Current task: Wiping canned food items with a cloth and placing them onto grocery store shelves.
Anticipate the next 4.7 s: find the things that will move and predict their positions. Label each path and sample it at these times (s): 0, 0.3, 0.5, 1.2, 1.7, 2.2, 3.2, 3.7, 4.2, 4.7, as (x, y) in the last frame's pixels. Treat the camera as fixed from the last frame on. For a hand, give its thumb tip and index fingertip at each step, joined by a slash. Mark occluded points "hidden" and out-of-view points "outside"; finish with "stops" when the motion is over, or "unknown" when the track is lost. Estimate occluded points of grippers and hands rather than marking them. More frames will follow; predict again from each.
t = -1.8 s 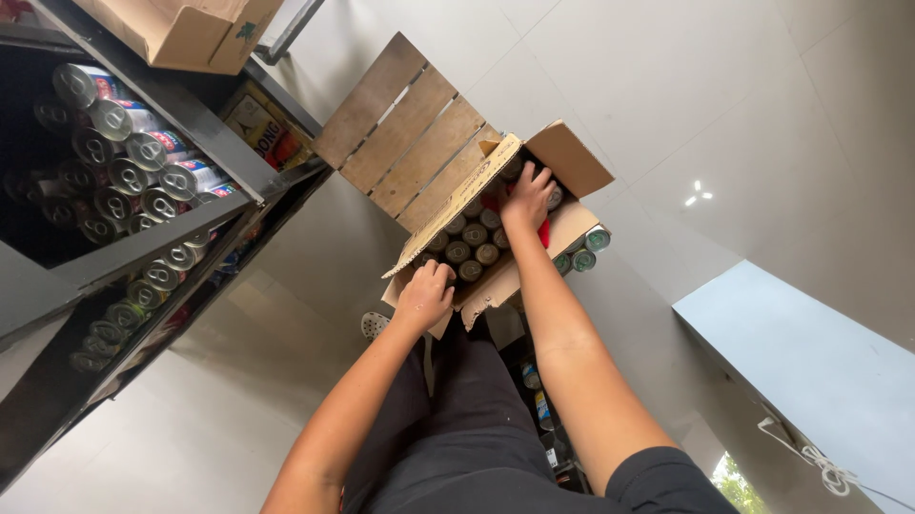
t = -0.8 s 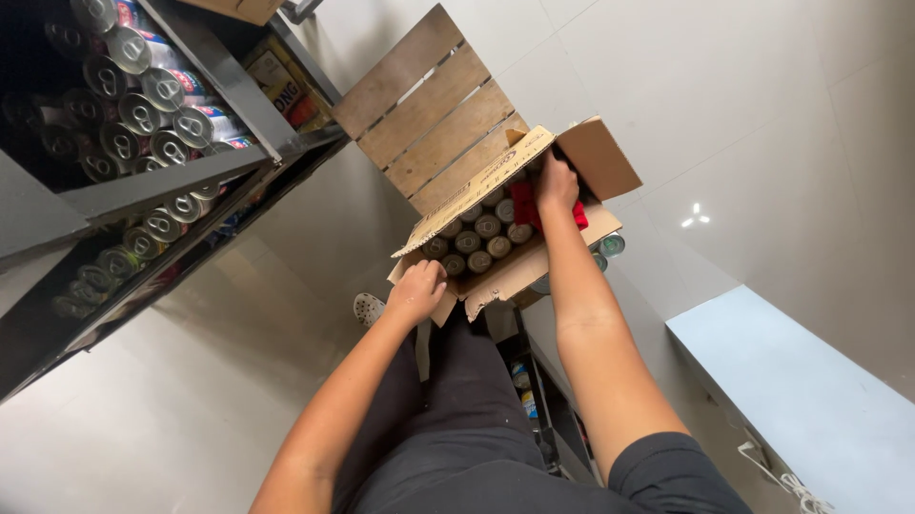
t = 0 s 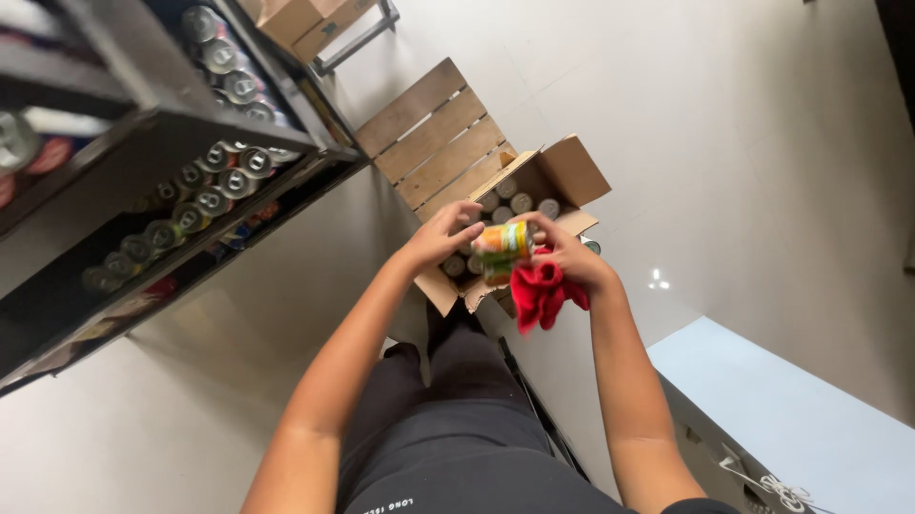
red cloth: (543, 291) (468, 394) (381, 385) outside outside outside outside outside outside outside
green Fresca tuna can: (503, 240) (408, 338) (323, 405) outside outside outside outside outside outside outside
green Fresca tuna can: (499, 267) (425, 362) (366, 414) outside outside outside outside outside outside outside
left hand: (485, 225)/(480, 207) (424, 312)/(443, 298) (311, 367)/(364, 355) outside outside outside outside outside outside outside/(11, 504)
right hand: (521, 267)/(512, 221) (429, 373)/(387, 323) (365, 345)/(364, 332) outside outside outside outside outside outside/(43, 500) outside/(20, 506)

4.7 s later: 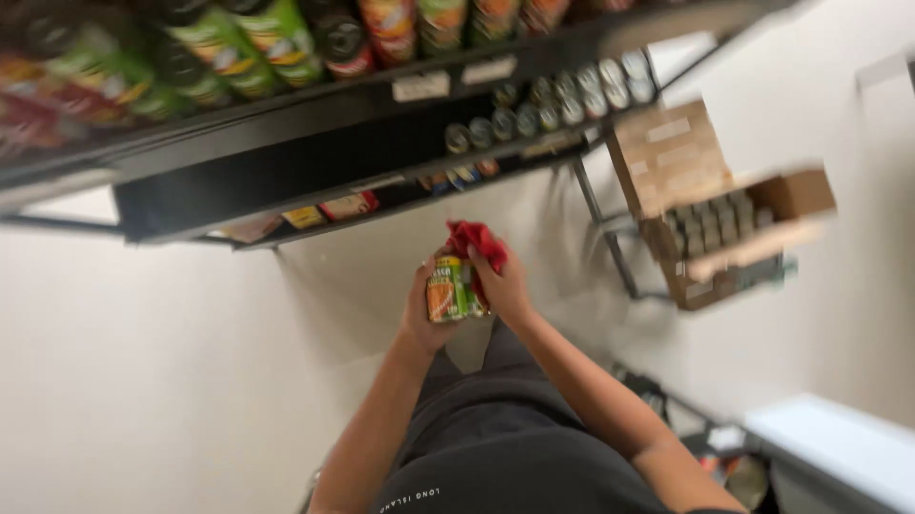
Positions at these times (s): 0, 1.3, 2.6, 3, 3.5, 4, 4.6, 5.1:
red cloth: (479, 248) (585, 355) (565, 359) (573, 419) (526, 289) (503, 198) (479, 190) (479, 191)
green Fresca tuna can: (446, 291) (469, 338) (499, 382) (480, 351) (463, 250) (433, 166) (434, 144) (434, 145)
green Fresca tuna can: (475, 293) (500, 343) (519, 391) (506, 364) (492, 265) (487, 186) (460, 179) (461, 180)
left hand: (425, 253)/(452, 246) (465, 307)/(504, 319) (517, 353)/(544, 373) (476, 323)/(505, 340) (470, 218)/(483, 233) (441, 149)/(419, 150) (432, 159)/(437, 130) (466, 206)/(463, 168)
right hand: (471, 248)/(475, 244) (570, 358)/(584, 351) (554, 360)/(560, 363) (540, 394)/(539, 364) (507, 271)/(518, 230) (484, 195)/(500, 159) (460, 187)/(474, 155) (472, 199)/(477, 165)

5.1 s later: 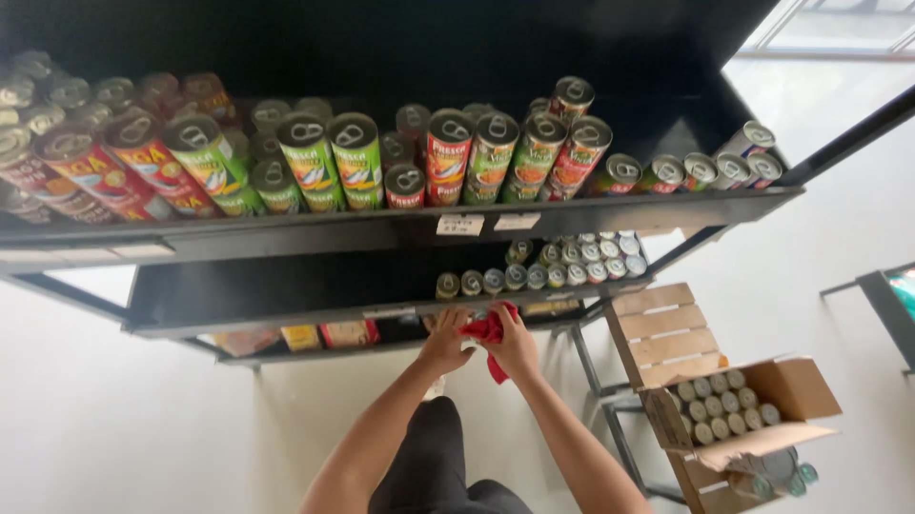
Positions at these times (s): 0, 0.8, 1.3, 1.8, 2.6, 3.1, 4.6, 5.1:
red cloth: (489, 337) (460, 305) (467, 321) (571, 428) (806, 488) (789, 418) (772, 401) (775, 412)
green Fresca tuna can: (469, 326) (453, 257) (455, 264) stops
left hand: (472, 351)/(474, 312) (462, 270)/(453, 249) (460, 280)/(451, 249) (525, 415)/(535, 400) (706, 410)/(726, 400) (774, 402)/(784, 392) (776, 401)/(777, 393) (768, 403)/(767, 395)
right hand: (481, 343)/(489, 310) (465, 316)/(467, 289) (466, 327)/(474, 296) (589, 414)/(591, 415) (852, 498)/(826, 496) (793, 413)/(809, 406) (784, 413)/(785, 402) (775, 397)/(783, 399)

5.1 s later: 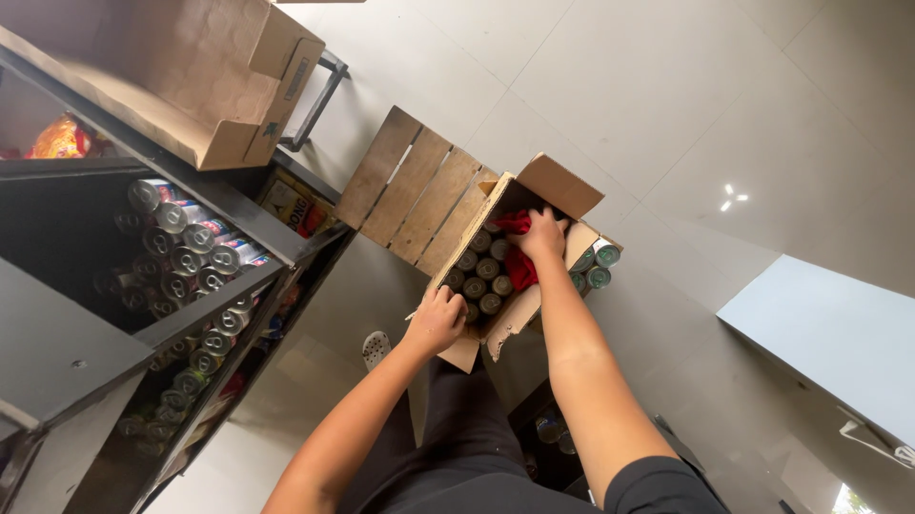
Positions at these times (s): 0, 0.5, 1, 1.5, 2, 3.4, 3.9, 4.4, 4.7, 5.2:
red cloth: (518, 254) (533, 345) outside outside outside outside outside outside outside outside
green Fresca tuna can: hidden (501, 300) outside outside outside outside outside outside outside outside
left hand: (462, 318)/(457, 311) (471, 315)/(461, 288) outside/(358, 494) outside outside outside outside outside outside outside
right hand: (510, 238)/(528, 219) (519, 312)/(521, 291) outside outside outside outside outside outside outside outside

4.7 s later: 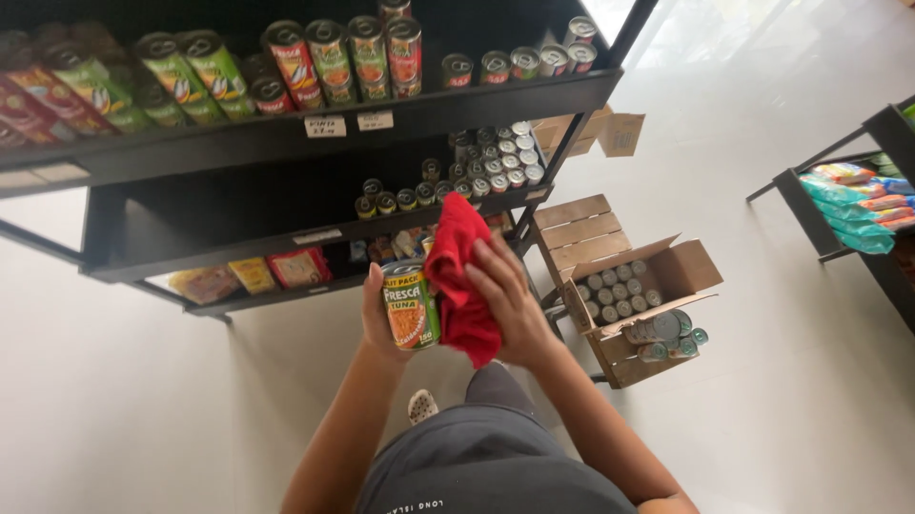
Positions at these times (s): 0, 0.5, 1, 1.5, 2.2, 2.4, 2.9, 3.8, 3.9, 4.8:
red cloth: (462, 283) (535, 270) (482, 296) (467, 264) (426, 301) (500, 258) (500, 246) (411, 304) (420, 314) (476, 341)
green Fresca tuna can: (410, 306) (420, 309) (446, 342) (435, 338) (368, 310) (392, 316) (445, 330) hidden hidden (408, 312)
Fresca tuna can: (482, 302) (467, 270) (486, 342) (424, 281) (393, 267) (426, 289) (467, 309) hidden hidden (421, 302)
left hand: (367, 270)/(423, 259) (376, 261)/(437, 284) (422, 293)/(464, 303) (414, 324)/(420, 266) (319, 283)/(375, 296) (349, 279)/(406, 300) (429, 288)/(465, 296) (403, 262)/(443, 270) (403, 268)/(443, 276) (375, 278)/(412, 288)
right hand: (456, 316)/(464, 262) (549, 258)/(535, 254) (476, 281)/(481, 267) (443, 282)/(454, 293) (433, 323)/(415, 313) (474, 264)/(468, 266) (510, 241)/(503, 256) (432, 319)/(403, 302) (435, 321)/(409, 318) (447, 322)/(449, 331)

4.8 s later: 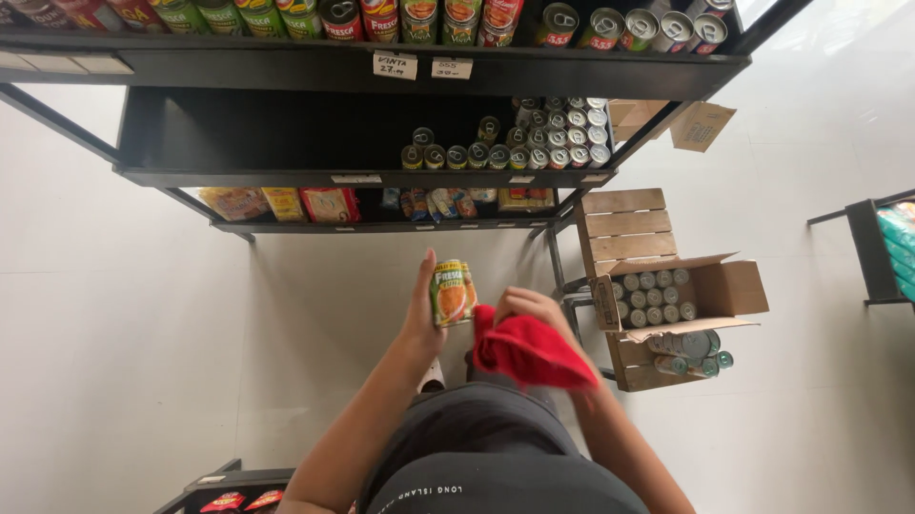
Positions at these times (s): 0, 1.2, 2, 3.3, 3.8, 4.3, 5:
red cloth: (526, 351) (470, 195) (462, 184) (461, 195) (467, 161) (461, 161) (470, 210)
green Fresca tuna can: (450, 296) (414, 194) (418, 159) (423, 154) (430, 127) (435, 134) (441, 138)
Fresca tuna can: (466, 287) (452, 174) (454, 157) (445, 163) (475, 121) (460, 132) (464, 136)
left hand: (423, 253)/(459, 270) (423, 173)/(417, 169) (435, 149)/(414, 141) (438, 151)/(421, 144) (449, 129)/(429, 108) (444, 143)/(433, 119) (448, 208)/(450, 188)
right hand: (500, 326)/(496, 331) (456, 169)/(460, 154) (448, 152)/(460, 142) (443, 177)/(446, 164) (464, 127)/(482, 105) (458, 136)/(460, 117) (495, 189)/(488, 189)

